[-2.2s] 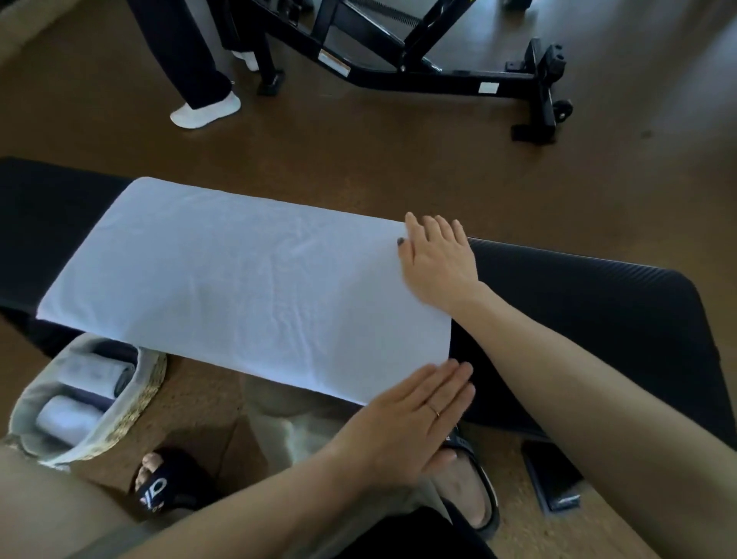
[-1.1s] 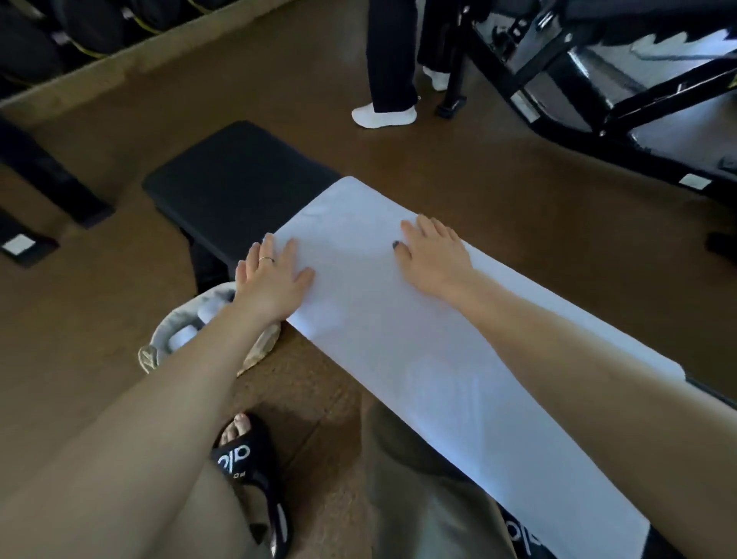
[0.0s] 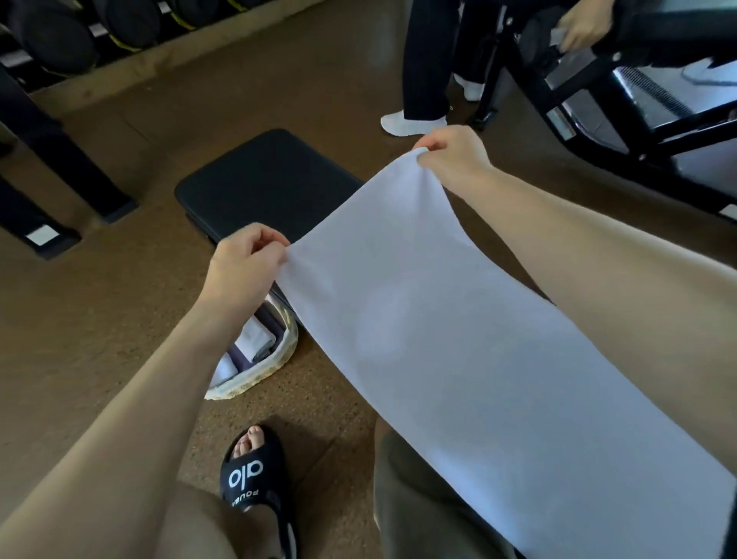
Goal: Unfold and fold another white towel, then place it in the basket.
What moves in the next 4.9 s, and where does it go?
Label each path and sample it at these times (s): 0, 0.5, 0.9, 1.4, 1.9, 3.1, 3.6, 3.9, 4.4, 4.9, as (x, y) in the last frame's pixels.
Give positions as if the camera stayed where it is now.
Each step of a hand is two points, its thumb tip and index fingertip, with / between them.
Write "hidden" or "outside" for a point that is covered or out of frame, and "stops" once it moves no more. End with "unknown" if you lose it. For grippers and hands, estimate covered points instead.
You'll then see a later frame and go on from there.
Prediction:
white towel: (489, 369) (615, 485) (584, 458) (564, 454) (565, 452) (493, 384) (495, 388) (496, 389) (495, 388) (499, 396)
left hand: (277, 244)/(292, 244) (636, 494)/(657, 517) outside (442, 406)/(418, 388) (429, 424)/(426, 414) (462, 476)/(467, 471) (468, 512)/(472, 512) (476, 533)/(483, 517) (483, 520)/(484, 514) (491, 542)/(488, 525)
right hand: (425, 153)/(413, 149) (670, 253)/(651, 249) (708, 412)/(705, 406) (600, 327)/(603, 294) (533, 282)/(535, 282) (615, 332)/(611, 336) (640, 365)/(638, 364) (658, 372)/(648, 378) (654, 397)/(654, 389) (649, 401)/(664, 403)

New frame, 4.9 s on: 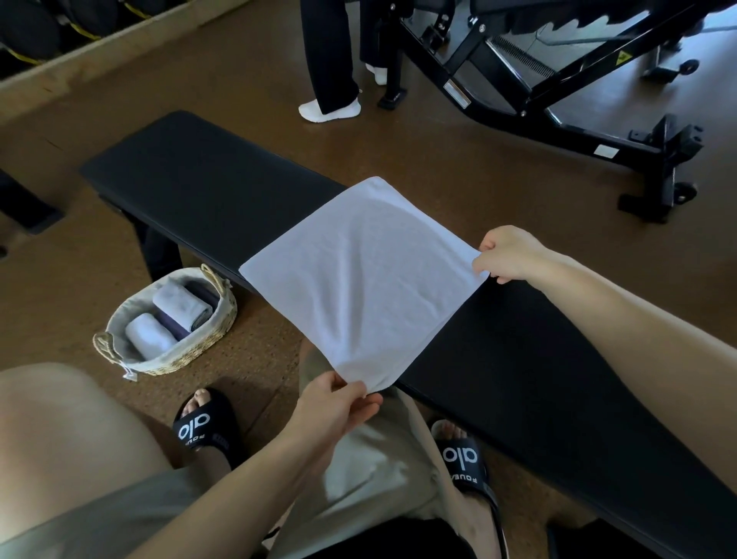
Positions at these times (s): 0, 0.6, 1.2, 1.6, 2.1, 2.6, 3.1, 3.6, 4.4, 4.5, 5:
white towel: (365, 280) (358, 269) (313, 185) (308, 134) (311, 122) (339, 234) (343, 280) (348, 283) (349, 283) (356, 282) (352, 272)
left hand: (365, 385)/(366, 378) (326, 364)/(331, 364) (164, 139)/(176, 123) (141, 27)/(121, 27) (170, 23)/(157, 20) (238, 266)/(229, 269) (233, 311)/(219, 309) (348, 239)/(355, 208) (322, 219)/(316, 192) (335, 222)/(329, 190) (408, 401)/(401, 367)
right hand: (479, 266)/(486, 264) (478, 246)/(482, 250) (455, 123)/(453, 114) (463, 42)/(459, 20) (444, 42)/(445, 19) (438, 286)/(448, 278) (411, 371)/(419, 372) (365, 232)/(375, 207) (369, 287)/(376, 256) (382, 280)/(390, 251) (464, 238)/(455, 231)

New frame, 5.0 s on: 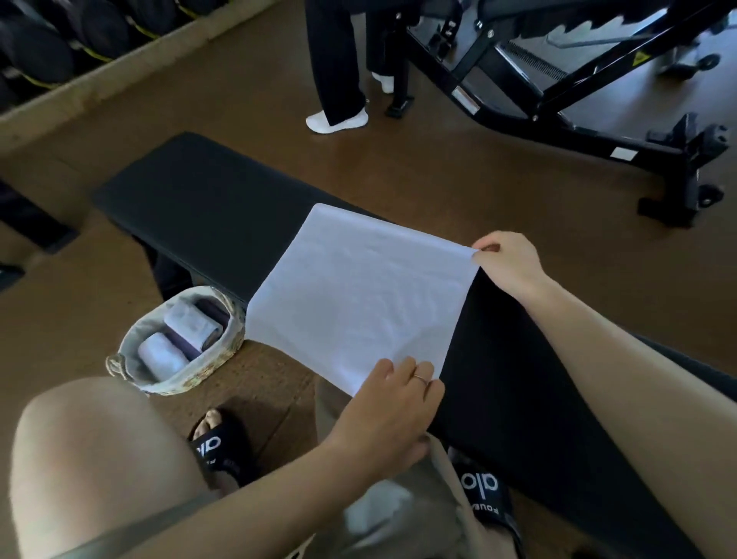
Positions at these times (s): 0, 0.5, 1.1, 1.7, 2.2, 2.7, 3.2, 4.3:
white towel: (363, 297) (407, 306) (377, 279) (368, 281) (362, 284) (365, 284) (353, 282) (329, 287)
left hand: (424, 436)/(416, 401) (417, 434)/(418, 425) (306, 307)/(302, 312) (278, 292)/(280, 295) (273, 291)/(276, 297) (280, 284)/(272, 295) (275, 301)/(276, 302) (262, 351)/(280, 334)
right hand: (479, 259)/(470, 251) (545, 274)/(535, 273) (430, 201)/(424, 196) (398, 199)/(399, 206) (390, 207)/(395, 211) (389, 203)/(397, 217) (367, 187)/(365, 186) (355, 370)/(343, 357)

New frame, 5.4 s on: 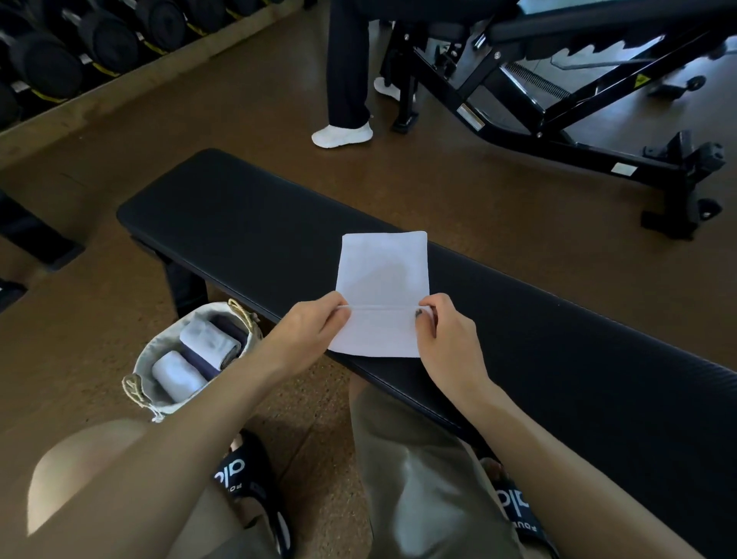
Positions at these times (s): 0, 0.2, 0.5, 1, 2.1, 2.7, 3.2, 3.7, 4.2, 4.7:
white towel: (382, 294) (382, 295) (381, 295) (382, 296) (380, 294) (377, 290) (374, 285) (378, 284) (374, 291) (368, 283)
left hand: (349, 305)/(347, 324) (349, 311)/(347, 330) (351, 317)/(351, 327) (335, 350)/(365, 339) (360, 341)/(361, 314) (351, 297)/(348, 300) (348, 313)/(366, 307) (350, 339)/(363, 306) (340, 301)/(347, 286) (332, 267)/(335, 268)
right hand: (423, 310)/(420, 310) (425, 317)/(422, 321) (424, 322)/(424, 326) (418, 343)/(410, 332) (425, 329)/(417, 310) (411, 288)/(420, 290) (413, 293)/(405, 289) (414, 330)/(402, 293) (402, 295)/(400, 284) (393, 260)/(401, 260)

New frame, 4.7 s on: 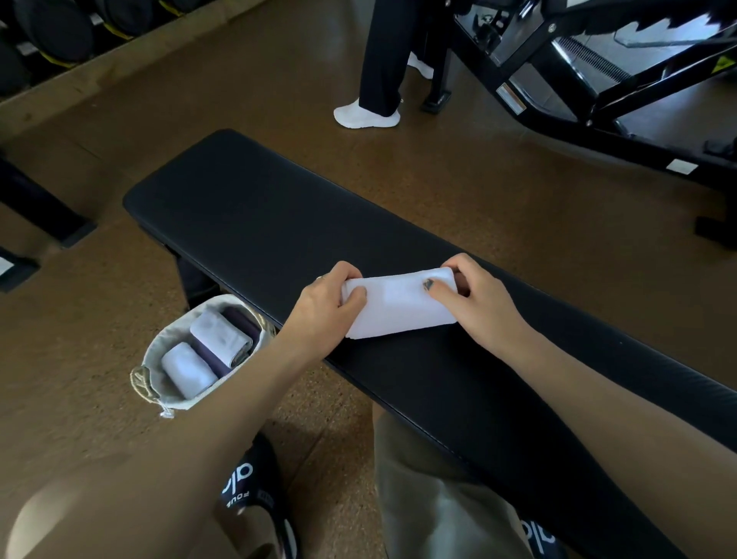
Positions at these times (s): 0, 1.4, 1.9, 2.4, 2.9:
white towel: (398, 303) (213, 361) (139, 358) (184, 354) (192, 353)
left hand: (358, 284)/(362, 284) (201, 325)/(195, 317) (130, 329)/(126, 327) (175, 339)/(153, 338) (202, 361)/(183, 343)
right hand: (430, 279)/(438, 278) (243, 377)/(257, 337) (151, 368)/(158, 359) (194, 357)/(202, 353) (205, 356)/(208, 359)

